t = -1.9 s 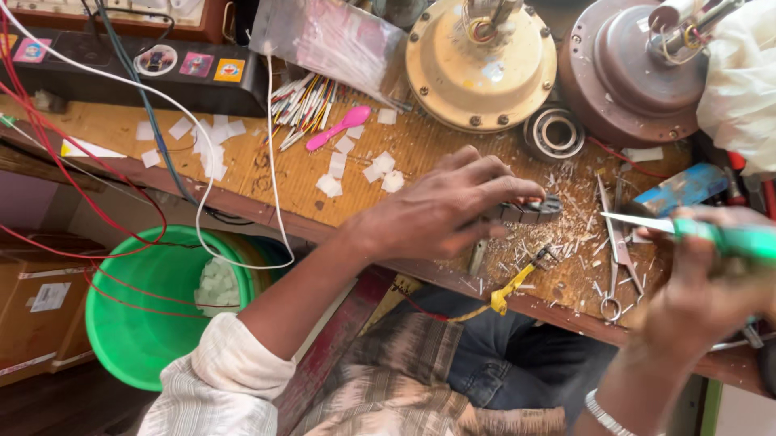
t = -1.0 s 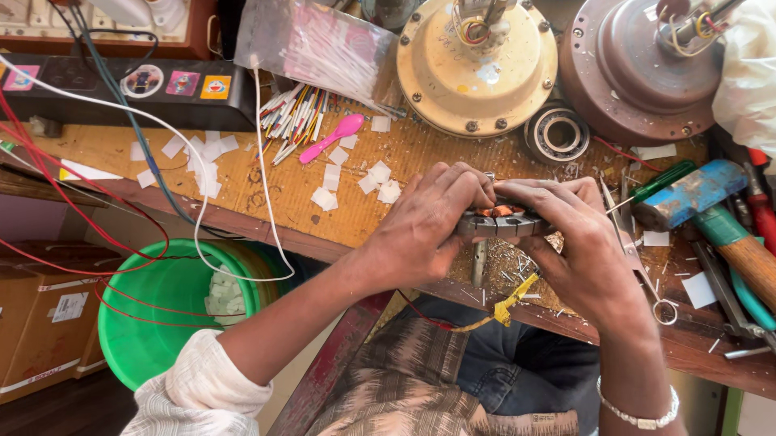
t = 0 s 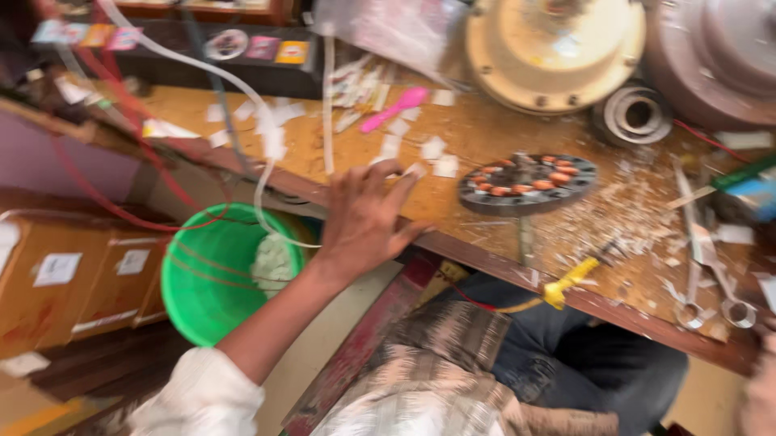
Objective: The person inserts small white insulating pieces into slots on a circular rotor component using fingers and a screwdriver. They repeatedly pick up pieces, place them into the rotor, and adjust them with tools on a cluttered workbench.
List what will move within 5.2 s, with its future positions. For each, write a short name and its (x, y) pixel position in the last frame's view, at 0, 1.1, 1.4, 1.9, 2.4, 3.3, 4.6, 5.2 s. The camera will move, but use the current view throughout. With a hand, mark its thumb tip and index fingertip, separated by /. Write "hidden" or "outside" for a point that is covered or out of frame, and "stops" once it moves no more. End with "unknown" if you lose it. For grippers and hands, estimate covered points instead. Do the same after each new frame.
metal scissors: (701, 246) (701, 286) (714, 308) (581, 354) (582, 343) (597, 331) (567, 332) (670, 246)
small white insulating piece: (415, 172) (481, 309) (532, 323) (612, 302) (602, 292) (617, 287) (597, 277) (541, 292)
left hand: (429, 231)/(413, 173) (470, 309)/(480, 300) (525, 316)/(533, 306) (608, 297)/(611, 293) (602, 286)/(601, 288) (608, 284)/(616, 271) (599, 268)/(596, 269) (535, 293)/(535, 280)

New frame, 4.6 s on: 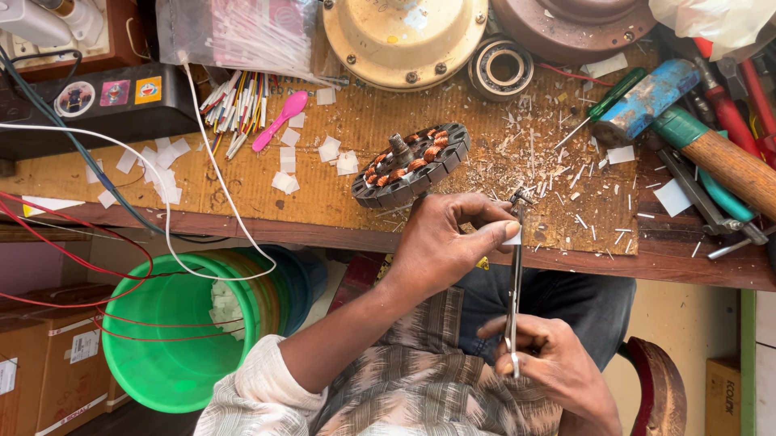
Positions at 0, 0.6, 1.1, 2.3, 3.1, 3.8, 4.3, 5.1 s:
metal scissors: (515, 293) (586, 188) (573, 162) stops
small white insulating piece: (513, 235) (467, 262) (488, 266) (516, 257) (518, 286) (515, 269) hidden hidden
left hand: (513, 226)/(514, 227) (461, 265)/(461, 252) (473, 274)/(473, 261) (521, 267)/(520, 253) (511, 292)/(511, 279) (503, 278)/(500, 273) (481, 262)/(476, 253) (450, 308)/(465, 295)
right hand: (496, 365)/(490, 335) (609, 242)/(626, 212) (498, 269)/(502, 250) (534, 263)/(536, 254) (508, 278)/(526, 272) (529, 273)/(532, 258) (496, 246)/(506, 240) (473, 278)/(466, 273)

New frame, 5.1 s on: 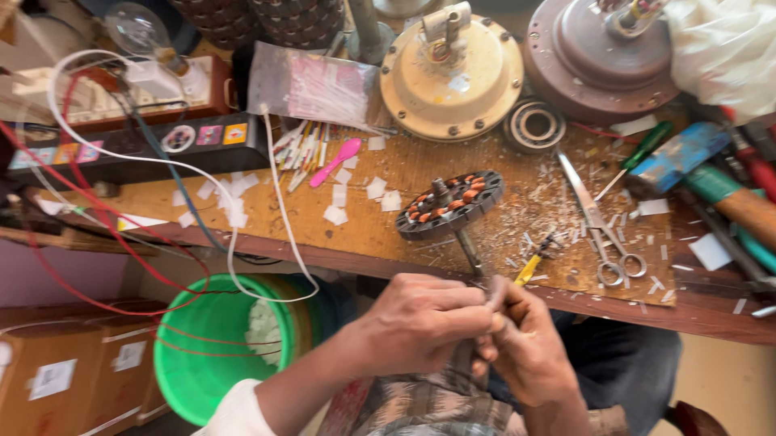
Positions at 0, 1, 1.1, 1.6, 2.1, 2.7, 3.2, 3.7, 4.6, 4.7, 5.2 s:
circular rotor with copper coils: (450, 206) (512, 200) (509, 196) (511, 202) (492, 206) (489, 191) (494, 202) (492, 211) (508, 212) (506, 212) (498, 232)
small white insulating piece: hidden (603, 284) (584, 260) (545, 222) (512, 225) (501, 227) (517, 209) (506, 220) hidden hidden hidden
left hand: (473, 336)/(488, 323) (489, 223)/(504, 178) (492, 223)/(500, 179) (488, 217)/(512, 166) (503, 209)/(506, 127) (493, 204)/(511, 170) (495, 209)/(506, 180) (489, 228)/(507, 185) (496, 231)/(486, 213) (494, 230)/(483, 215) (484, 247)/(490, 222)
right hand: (496, 318)/(490, 314) (601, 285)/(612, 292) (584, 264)/(594, 270) (546, 219)/(558, 220) (519, 224)/(529, 226) (505, 225)/(518, 225) (529, 208)/(533, 206) (518, 223)/(526, 216) (526, 226)/(514, 218) (525, 225)/(512, 218) (508, 243)/(511, 236)

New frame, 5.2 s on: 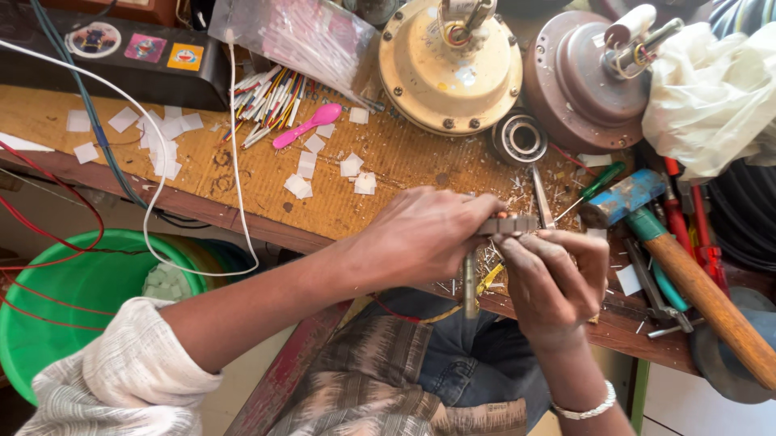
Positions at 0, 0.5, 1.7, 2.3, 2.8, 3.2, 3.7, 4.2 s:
circular rotor with copper coils: (495, 225) (485, 226) (480, 201) (477, 201) (485, 209) (499, 215) (497, 217) (490, 200)
left hand: (478, 238)/(488, 214) (459, 230)/(488, 199) (481, 233)/(476, 203) (472, 230)/(482, 200) (478, 239)/(487, 201) (477, 230)/(504, 199) (472, 228)/(503, 205) (466, 228)/(493, 175)
right hand: (501, 237)/(511, 233) (480, 235)/(504, 193) (485, 227)/(501, 205) (486, 225)/(497, 212) (491, 249)/(500, 212) (499, 230)/(516, 197) (496, 225)/(509, 201) (508, 241)/(497, 231)

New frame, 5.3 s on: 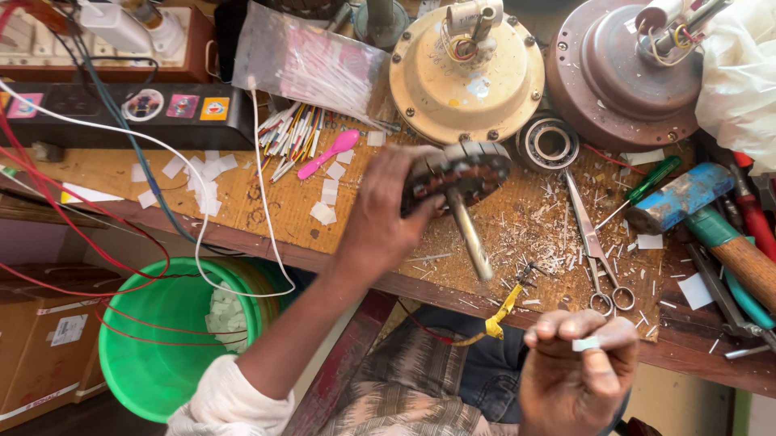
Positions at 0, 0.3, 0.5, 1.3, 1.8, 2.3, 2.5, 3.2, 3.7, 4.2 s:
circular rotor with copper coils: (455, 177) (462, 176) (471, 203) (497, 220) stops
metal scissors: (590, 242) (590, 242) (590, 242) (590, 242) (590, 242) (590, 242) (590, 242) (589, 241) (584, 246) (603, 264)
small white insulating piece: (586, 344) (598, 339) (631, 368) (566, 205) stops
small white insulating piece: (323, 213) (323, 213) (323, 213) (323, 213) (310, 238) (335, 238) (336, 235) (334, 269) (414, 221) (492, 174)
left hand: (441, 199)/(428, 150) (439, 187)/(428, 149) (435, 213)/(446, 183) (384, 254)/(355, 206) (314, 269)/(308, 247) (329, 241)/(315, 217) (329, 244)/(319, 232) (335, 271)/(313, 263) (412, 218)/(421, 210) (486, 177)/(456, 137)
right hand: (587, 340)/(583, 343) (592, 341)/(602, 326) (618, 362)/(614, 348) (599, 256)/(608, 244) (594, 269)/(605, 254) (619, 296)/(634, 281) (631, 307)/(644, 295) (616, 303)/(631, 290) (618, 300)/(620, 290) (624, 332)/(639, 304)

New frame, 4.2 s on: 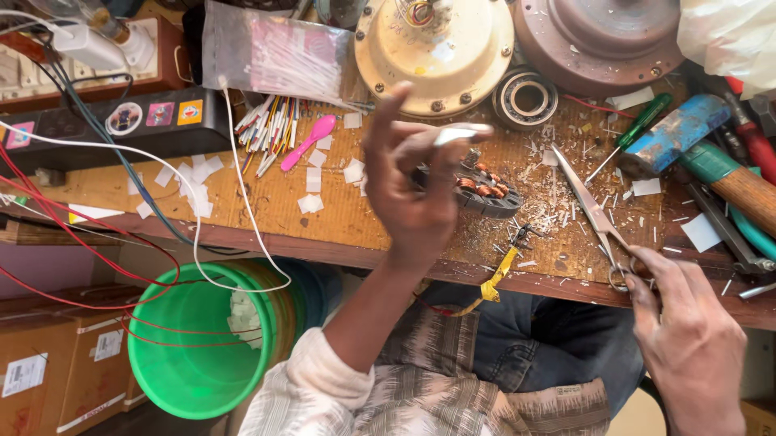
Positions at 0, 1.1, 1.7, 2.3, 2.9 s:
metal scissors: (598, 218) (513, 316) (523, 309) (510, 313) (498, 312)
small white insulating piece: (455, 136) (502, 267) (466, 244) (491, 274) (490, 277)
left hand: (451, 140)/(412, 101) (501, 260)/(501, 259) (463, 238)/(467, 235) (488, 269)/(491, 250) (491, 272)/(491, 262)
right hand: (632, 287)/(644, 255) (497, 393)/(485, 332) (504, 371)/(498, 329) (486, 383)/(478, 320) (482, 390)/(469, 336)

